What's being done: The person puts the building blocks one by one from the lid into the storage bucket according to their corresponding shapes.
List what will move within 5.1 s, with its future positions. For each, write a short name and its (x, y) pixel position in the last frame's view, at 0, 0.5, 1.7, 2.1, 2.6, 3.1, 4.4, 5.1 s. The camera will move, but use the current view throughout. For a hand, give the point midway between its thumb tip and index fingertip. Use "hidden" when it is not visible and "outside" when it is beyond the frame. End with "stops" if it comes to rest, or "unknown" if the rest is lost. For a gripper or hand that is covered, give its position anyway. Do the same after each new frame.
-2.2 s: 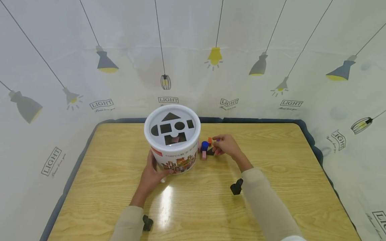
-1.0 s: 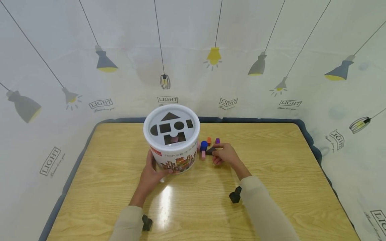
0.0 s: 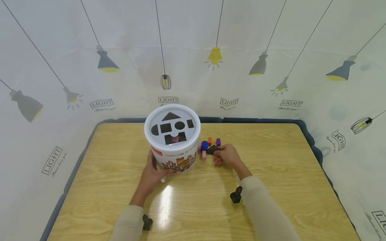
dark brown triangular block: (212, 150) (214, 144) (214, 127) (214, 122) (213, 114) (208, 108) (195, 105) (187, 107)
right hand: (213, 150) (215, 146) (215, 129) (216, 123) (213, 117) (209, 111) (197, 109) (189, 110)

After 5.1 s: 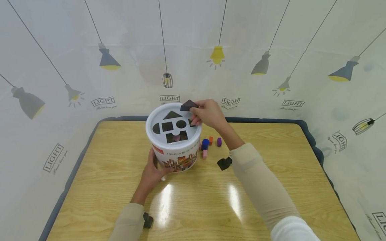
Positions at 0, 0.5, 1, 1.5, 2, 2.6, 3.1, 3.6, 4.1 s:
dark brown triangular block: (189, 106) (184, 108) (177, 110) (175, 111) (173, 112) hidden hidden hidden hidden
right hand: (190, 109) (186, 110) (180, 113) (177, 114) (176, 115) (178, 111) (185, 108) (193, 106) (201, 107)

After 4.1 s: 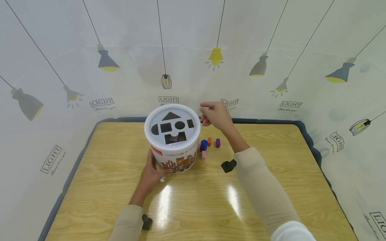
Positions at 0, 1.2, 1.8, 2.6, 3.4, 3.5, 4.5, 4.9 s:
right hand: (200, 107) (207, 123) (209, 129) (216, 135) (216, 139) stops

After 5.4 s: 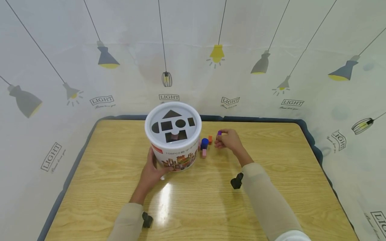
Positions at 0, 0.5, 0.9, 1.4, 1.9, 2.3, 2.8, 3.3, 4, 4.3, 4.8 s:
purple block: (220, 134) (218, 129) (217, 123) (214, 116) (211, 111) (210, 109) (207, 108) (201, 111) (194, 114) (192, 115) (189, 120)
right hand: (217, 133) (216, 128) (214, 123) (211, 116) (209, 111) (208, 109) (205, 109) (198, 111) (192, 115) (190, 116) (190, 117)

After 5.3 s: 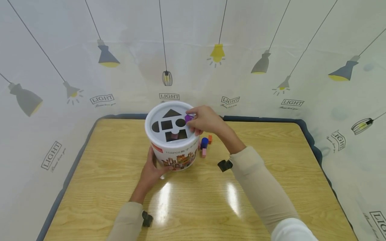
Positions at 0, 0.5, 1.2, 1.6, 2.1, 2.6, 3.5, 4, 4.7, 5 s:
right hand: (187, 119) (188, 118) (191, 116) (198, 111) (205, 114) (210, 121) (211, 133) (210, 136) stops

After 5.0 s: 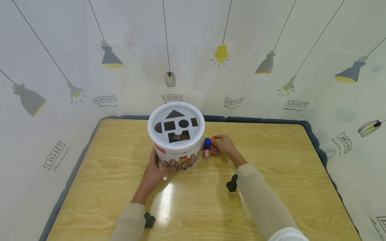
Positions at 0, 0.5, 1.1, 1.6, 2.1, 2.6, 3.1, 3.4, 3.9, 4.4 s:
orange block: (213, 140) (213, 140) (215, 136) (217, 130) (218, 125) (215, 119) (212, 116) (210, 116) (207, 115) (208, 113)
right hand: (212, 139) (211, 139) (214, 136) (216, 129) (217, 124) (213, 120) (210, 116) (209, 115) (206, 114) (207, 112)

